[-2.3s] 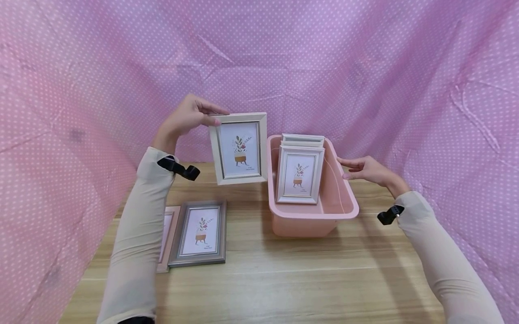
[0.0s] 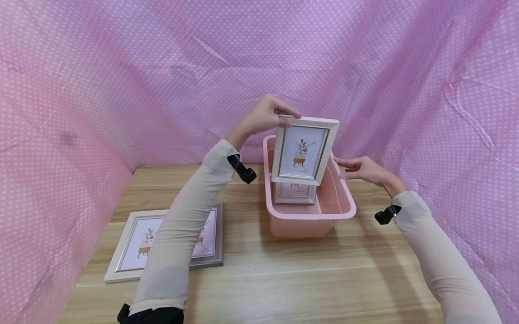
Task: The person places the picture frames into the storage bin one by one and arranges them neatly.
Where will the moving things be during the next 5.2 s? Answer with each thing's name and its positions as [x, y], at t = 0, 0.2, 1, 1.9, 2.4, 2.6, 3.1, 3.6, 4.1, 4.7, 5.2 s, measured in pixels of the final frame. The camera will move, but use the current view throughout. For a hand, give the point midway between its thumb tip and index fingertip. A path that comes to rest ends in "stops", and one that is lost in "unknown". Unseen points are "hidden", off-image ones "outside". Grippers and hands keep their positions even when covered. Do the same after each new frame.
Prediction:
cream picture frame: [303, 151] [304, 158] [301, 177] [296, 184] stops
left hand: [294, 120] [297, 129] [297, 152] [289, 163] [287, 159] [287, 159] [286, 159] [284, 160] [285, 157] [286, 154] [283, 151]

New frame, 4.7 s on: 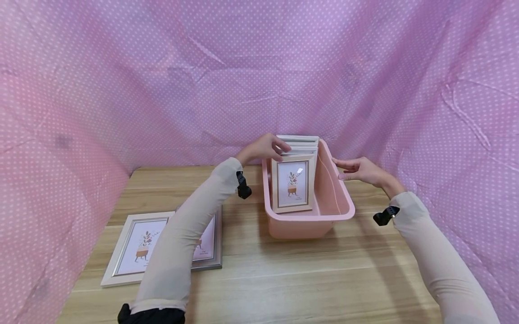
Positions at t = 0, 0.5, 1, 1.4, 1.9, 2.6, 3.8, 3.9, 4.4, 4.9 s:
silver-gray picture frame: [204, 239] [204, 239] [204, 239] [204, 239] [204, 239] [204, 239] [192, 239] [193, 239] [193, 238] [198, 236]
left hand: [284, 156] [281, 152] [270, 152] [251, 155] [221, 178] [189, 199] [185, 212] [185, 212] [186, 211] [189, 207]

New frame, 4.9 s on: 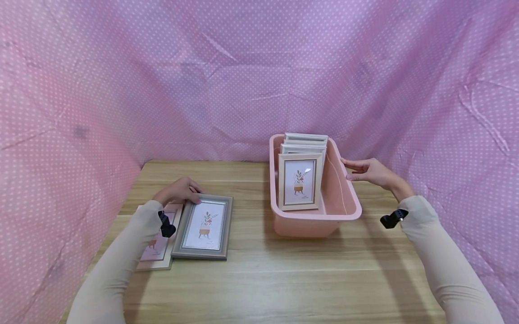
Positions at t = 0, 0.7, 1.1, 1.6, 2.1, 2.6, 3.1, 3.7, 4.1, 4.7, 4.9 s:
silver-gray picture frame: [205, 226] [207, 224] [208, 222] [210, 219] [213, 207] [215, 198] [217, 191] [223, 183] [227, 177] [229, 170] [230, 163]
left hand: [198, 200] [200, 195] [199, 192] [204, 185] [202, 175] [198, 168] [198, 162] [203, 153] [205, 145] [204, 137] [205, 130]

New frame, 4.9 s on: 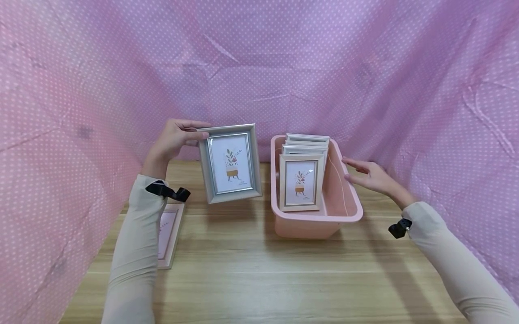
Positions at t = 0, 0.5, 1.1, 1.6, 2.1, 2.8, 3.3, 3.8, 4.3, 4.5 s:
silver-gray picture frame: [231, 164] [240, 151] [252, 142] [273, 134] [291, 139] [308, 147] [313, 154] [310, 159] stops
left hand: [206, 131] [217, 113] [229, 101] [245, 96] [266, 102] [289, 111] [298, 118] [298, 123] [297, 126] [297, 129]

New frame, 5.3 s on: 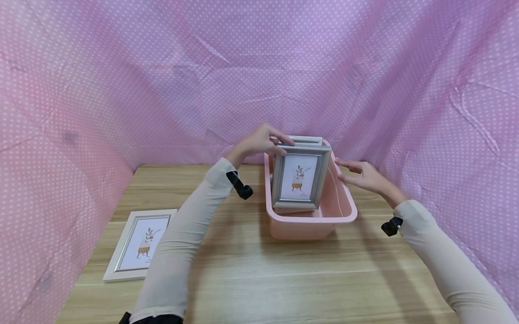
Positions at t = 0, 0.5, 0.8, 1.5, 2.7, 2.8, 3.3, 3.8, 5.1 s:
silver-gray picture frame: [298, 177] [298, 182] [297, 186] [295, 189] stops
left hand: [288, 149] [289, 155] [289, 159] [287, 164] [283, 162] [283, 162] [283, 163] [283, 158] [202, 173]

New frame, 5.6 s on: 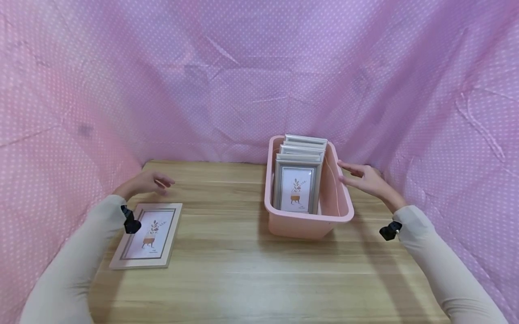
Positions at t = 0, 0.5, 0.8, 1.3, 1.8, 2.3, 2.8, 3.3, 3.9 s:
off-white picture frame: [150, 235] [150, 235] [151, 234] [151, 233] [152, 233] [159, 229] [164, 226] [165, 225] [169, 218]
left hand: [166, 189] [154, 205] [149, 207] [148, 209] [149, 208] [153, 204] [156, 202] [158, 199] [164, 190]

